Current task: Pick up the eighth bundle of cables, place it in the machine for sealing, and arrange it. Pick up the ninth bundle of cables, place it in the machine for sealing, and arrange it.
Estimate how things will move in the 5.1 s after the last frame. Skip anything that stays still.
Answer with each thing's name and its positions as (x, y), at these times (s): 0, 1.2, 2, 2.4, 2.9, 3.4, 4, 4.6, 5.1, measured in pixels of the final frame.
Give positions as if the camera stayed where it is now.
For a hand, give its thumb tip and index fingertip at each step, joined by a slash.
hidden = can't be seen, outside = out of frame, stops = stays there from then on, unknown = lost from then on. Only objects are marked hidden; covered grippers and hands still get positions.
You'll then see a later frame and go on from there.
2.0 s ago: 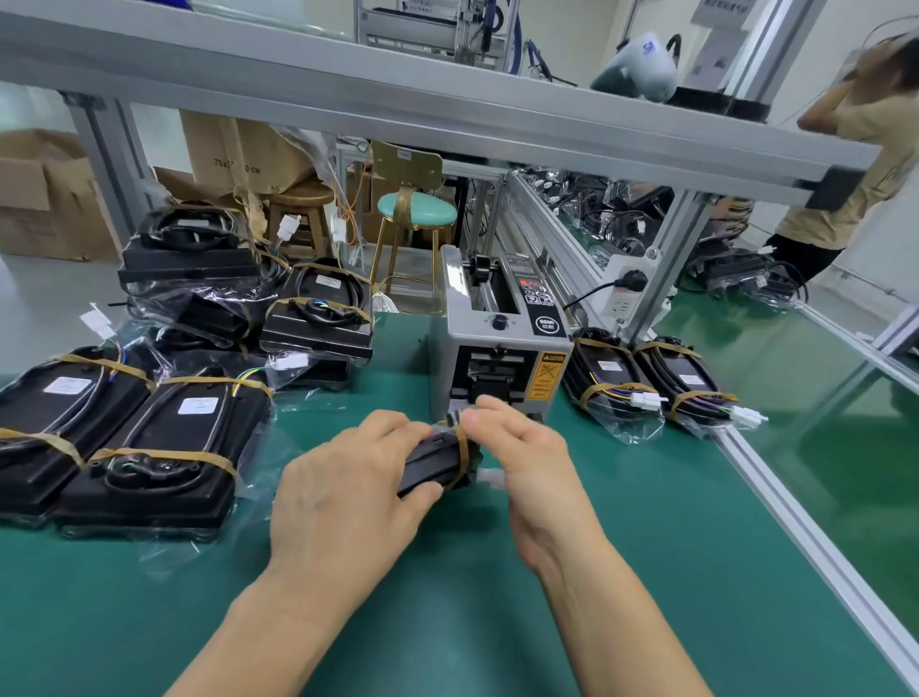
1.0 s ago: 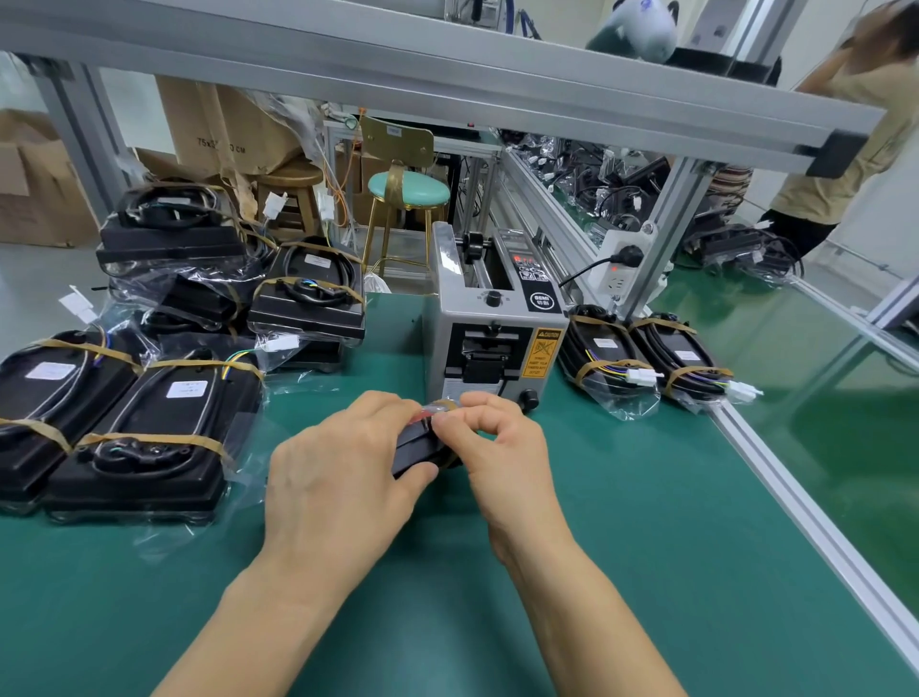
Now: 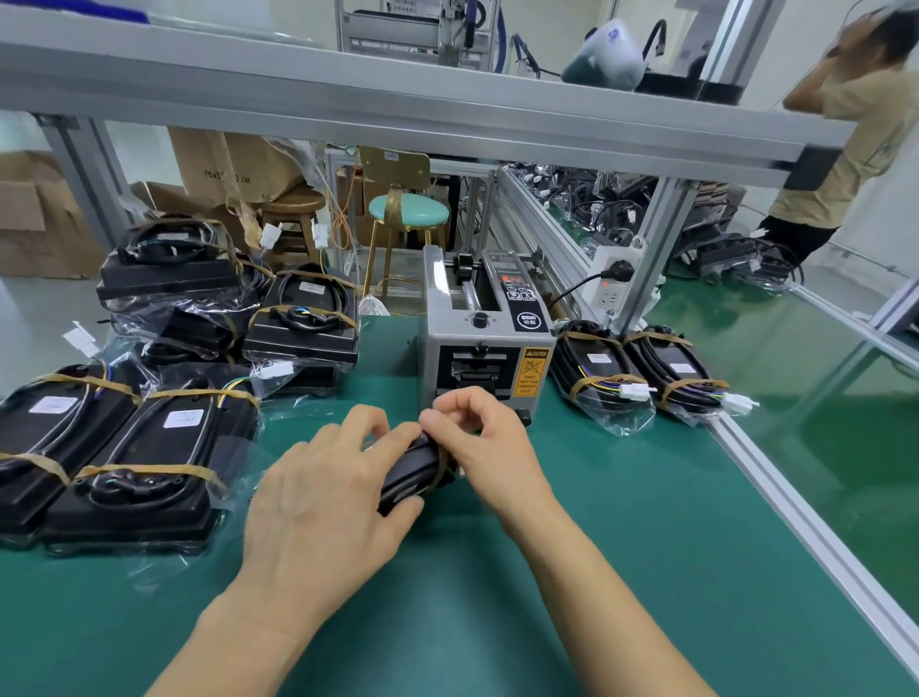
black bagged cable bundle with rubber bands: (404, 477) (400, 486) (208, 426) (161, 408) (154, 409) (147, 413) stops
black bagged cable bundle with red face and rubber bands: (599, 372) (599, 372) (599, 372) (599, 372) (599, 372) (599, 372) (597, 365) (677, 466) (448, 489)
left hand: (399, 529)/(411, 447) (361, 554)/(345, 413) (97, 400)/(127, 393) (57, 393)/(78, 402) (183, 418)/(174, 410) (180, 410)/(170, 405) (343, 489)/(357, 458) (499, 496)/(501, 423) (459, 557)/(468, 350)
right hand: (421, 422)/(431, 415) (428, 537)/(462, 412) (231, 409)/(236, 387) (168, 396)/(193, 388) (183, 391)/(228, 379) (551, 372)/(576, 342) (554, 396)/(610, 367) (700, 572)/(662, 443) (531, 523)/(454, 449)

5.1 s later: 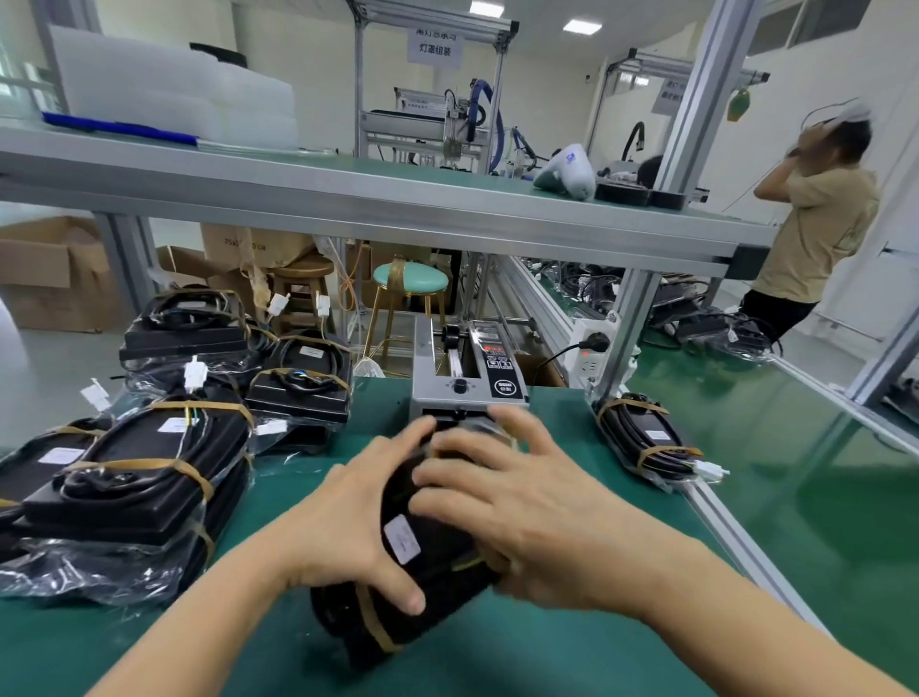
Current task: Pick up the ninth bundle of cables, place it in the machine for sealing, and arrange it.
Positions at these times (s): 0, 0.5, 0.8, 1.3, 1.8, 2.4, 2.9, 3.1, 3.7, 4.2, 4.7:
black bagged cable bundle with red face and rubber bands: (414, 543) (374, 510) (380, 503) (361, 536) (354, 534) (326, 507) (352, 519) (349, 518) (342, 515) (343, 519) (342, 523)
left hand: (423, 613)/(441, 415) (387, 534)/(375, 444) (398, 535)/(369, 443) (369, 564)/(383, 468) (384, 599)/(379, 476) (363, 551)/(325, 467) (376, 551)/(351, 478) stops
right hand: (493, 581)/(423, 507) (483, 473)/(449, 386) (409, 436)/(411, 443) (388, 467)/(373, 483) (382, 469)/(377, 466) (462, 452)/(459, 449) (465, 429)/(464, 436) (462, 431)/(465, 437) (386, 495)/(383, 511) (381, 500)/(377, 514) (387, 504)/(384, 526)

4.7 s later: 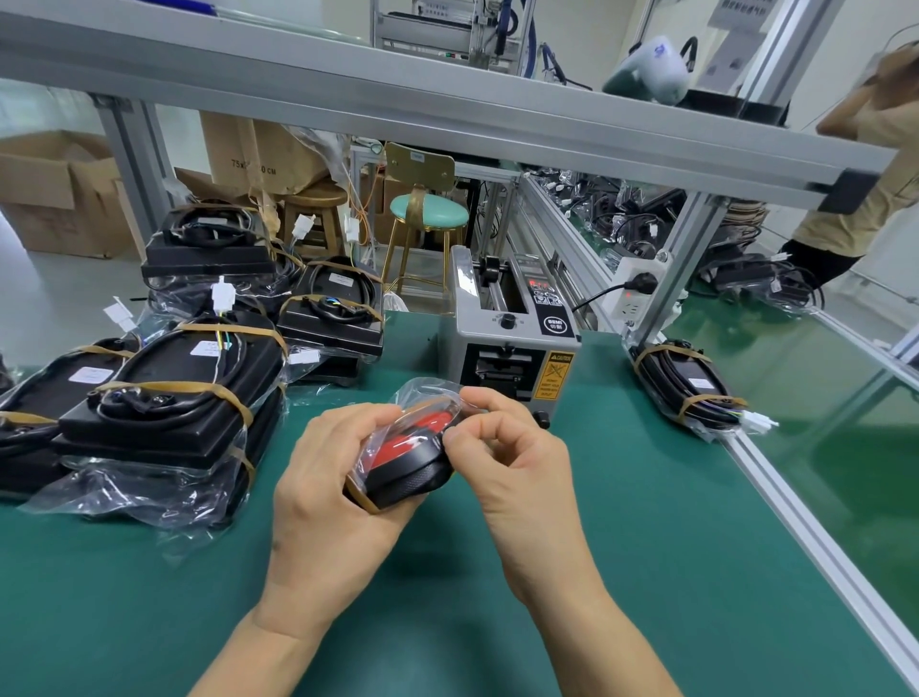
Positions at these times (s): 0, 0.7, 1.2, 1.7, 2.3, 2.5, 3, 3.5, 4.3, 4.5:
black bagged cable bundle with red face and rubber bands: (405, 457) (357, 454) (418, 464) (396, 490) (389, 470) (372, 456) (382, 458) (381, 467) stops
left hand: (432, 481)/(399, 412) (384, 495)/(335, 398) (382, 481)/(375, 394) (366, 493)/(362, 454) (364, 532)/(367, 434) (346, 518)/(349, 431) (361, 525)/(364, 441) (386, 524)/(376, 439) stops
right hand: (444, 440)/(446, 462) (427, 485)/(453, 379) (434, 481)/(432, 412) (386, 443)/(384, 435) (432, 362)/(447, 398) (525, 384)/(512, 396) (505, 363)/(508, 369) (376, 456)/(374, 473) (374, 468)/(380, 493) (377, 465)/(383, 493)

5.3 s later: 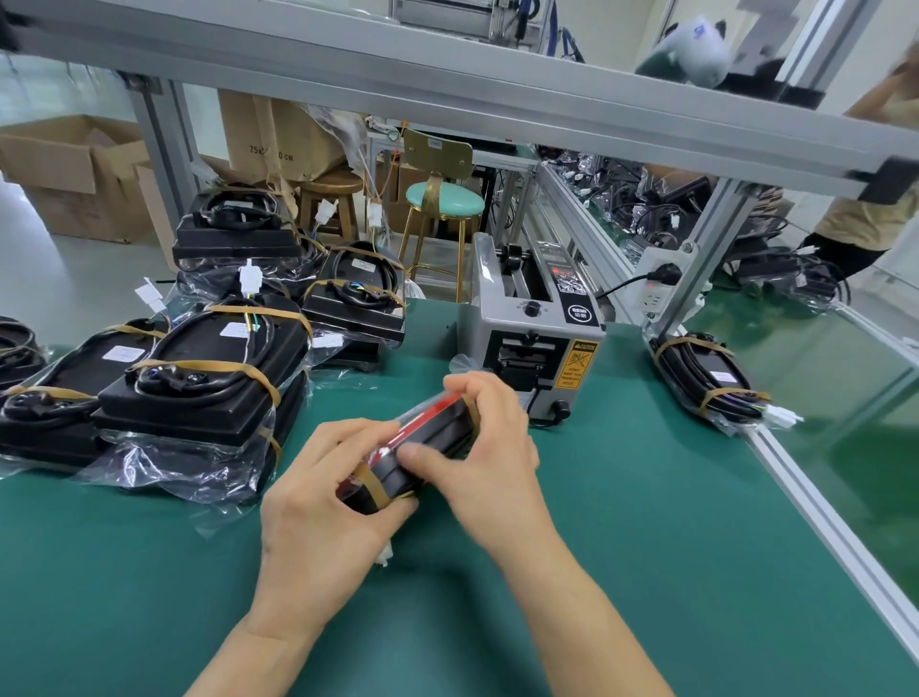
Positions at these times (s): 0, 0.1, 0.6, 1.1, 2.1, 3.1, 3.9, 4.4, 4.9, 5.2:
black bagged cable bundle with red face and rubber bands: (412, 451) (405, 452) (397, 457) (403, 464) (379, 463) (382, 468) (382, 468) (384, 471) (393, 456) (416, 448)
left hand: (407, 506)/(405, 425) (389, 514)/(388, 429) (383, 518)/(451, 389) (450, 448)/(474, 359) (422, 454)/(439, 411) (437, 453)/(448, 412) (438, 452)/(452, 407) (443, 451)/(455, 406) (401, 462)/(437, 378) (350, 470)/(371, 370)
right hand: (400, 447)/(437, 384) (451, 429)/(469, 373) (475, 413)/(456, 385) (475, 416)/(445, 388) (533, 360)/(543, 368) (467, 414)/(471, 429) (478, 420)/(476, 434) (454, 410)/(479, 379) (460, 468)/(471, 361) (464, 366)/(454, 369)

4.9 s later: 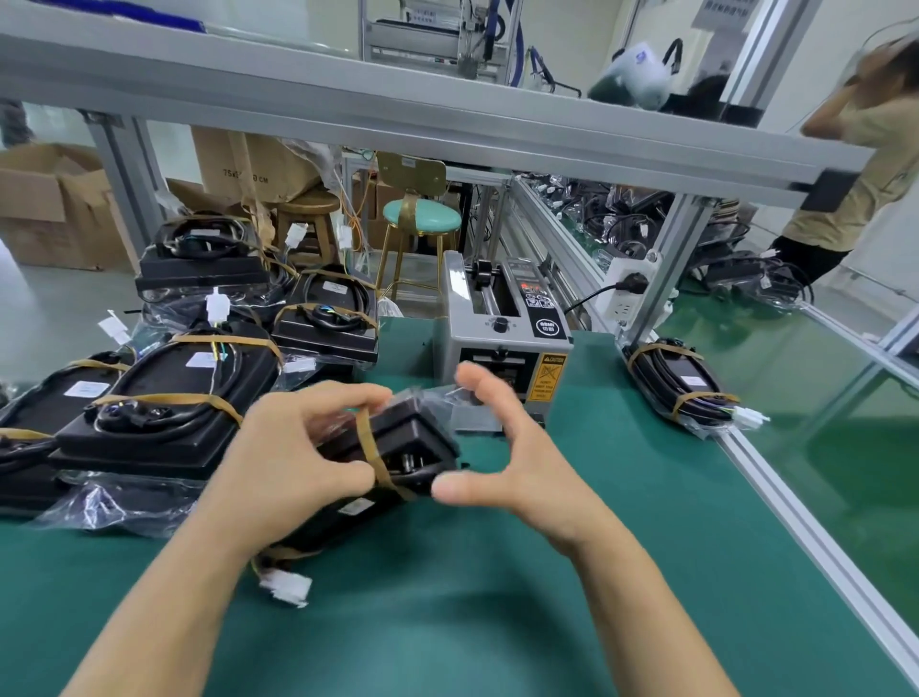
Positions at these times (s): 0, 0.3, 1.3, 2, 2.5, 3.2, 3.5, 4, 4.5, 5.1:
black bagged cable bundle with red face and rubber bands: (359, 481) (382, 472) (383, 432) (387, 429) (383, 421) (383, 422) (383, 422) (384, 423) (383, 423) (355, 433)
left hand: (368, 487)/(401, 400) (316, 498)/(334, 396) (400, 488)/(387, 393) (412, 479)/(398, 385) (407, 472)/(392, 380) (408, 474)/(391, 382) (407, 472)/(392, 382) (402, 473)/(392, 385) (403, 474)/(387, 384) (342, 466)/(331, 381)
right hand: (428, 489)/(437, 381) (426, 388)/(416, 391) (508, 379)/(504, 377) (413, 395)/(412, 404) (397, 411)/(389, 418) (401, 411)/(385, 414) (401, 410)/(385, 412) (395, 418)/(388, 425) (395, 408)/(426, 376) (399, 495)/(404, 377)

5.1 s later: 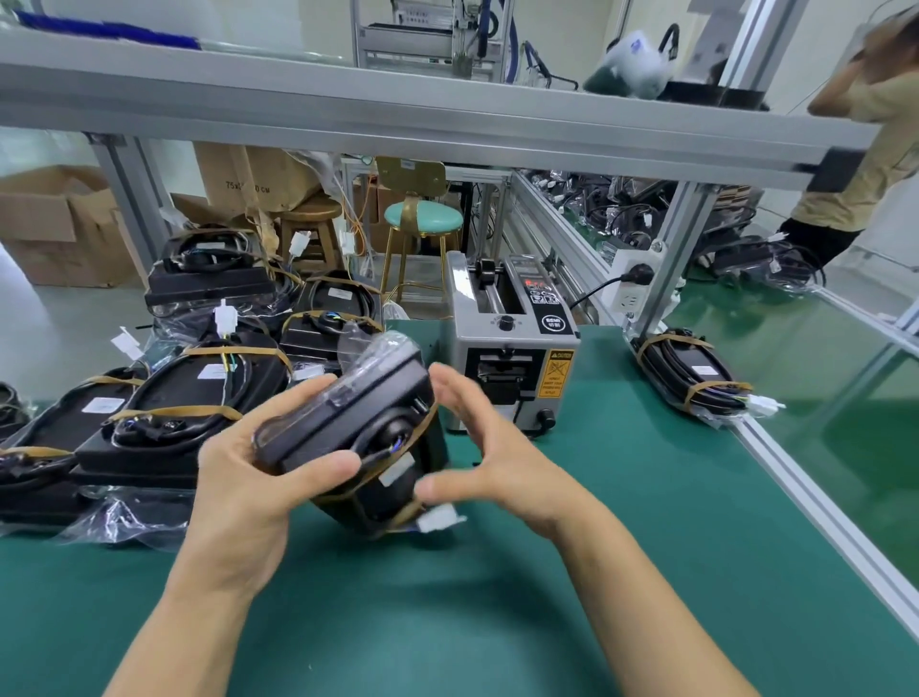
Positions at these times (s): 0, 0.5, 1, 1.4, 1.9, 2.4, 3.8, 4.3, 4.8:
black bagged cable bundle with red face and rubber bands: (366, 438) (420, 449) (396, 481) (404, 473) (409, 481) (380, 452) (373, 464) stops
left hand: (355, 471)/(340, 387) (361, 503)/(349, 412) (333, 506)/(350, 444) (300, 437)/(309, 437) (315, 469)/(342, 455) (363, 510)/(345, 448) (387, 512)/(363, 453) stops
right hand: (412, 497)/(412, 380) (431, 480)/(423, 409) (414, 492)/(383, 431) (425, 484)/(392, 429) (430, 479)/(394, 433) (516, 404)/(506, 392) (364, 471)/(362, 486) (362, 470)/(363, 491) (371, 460)/(388, 452)

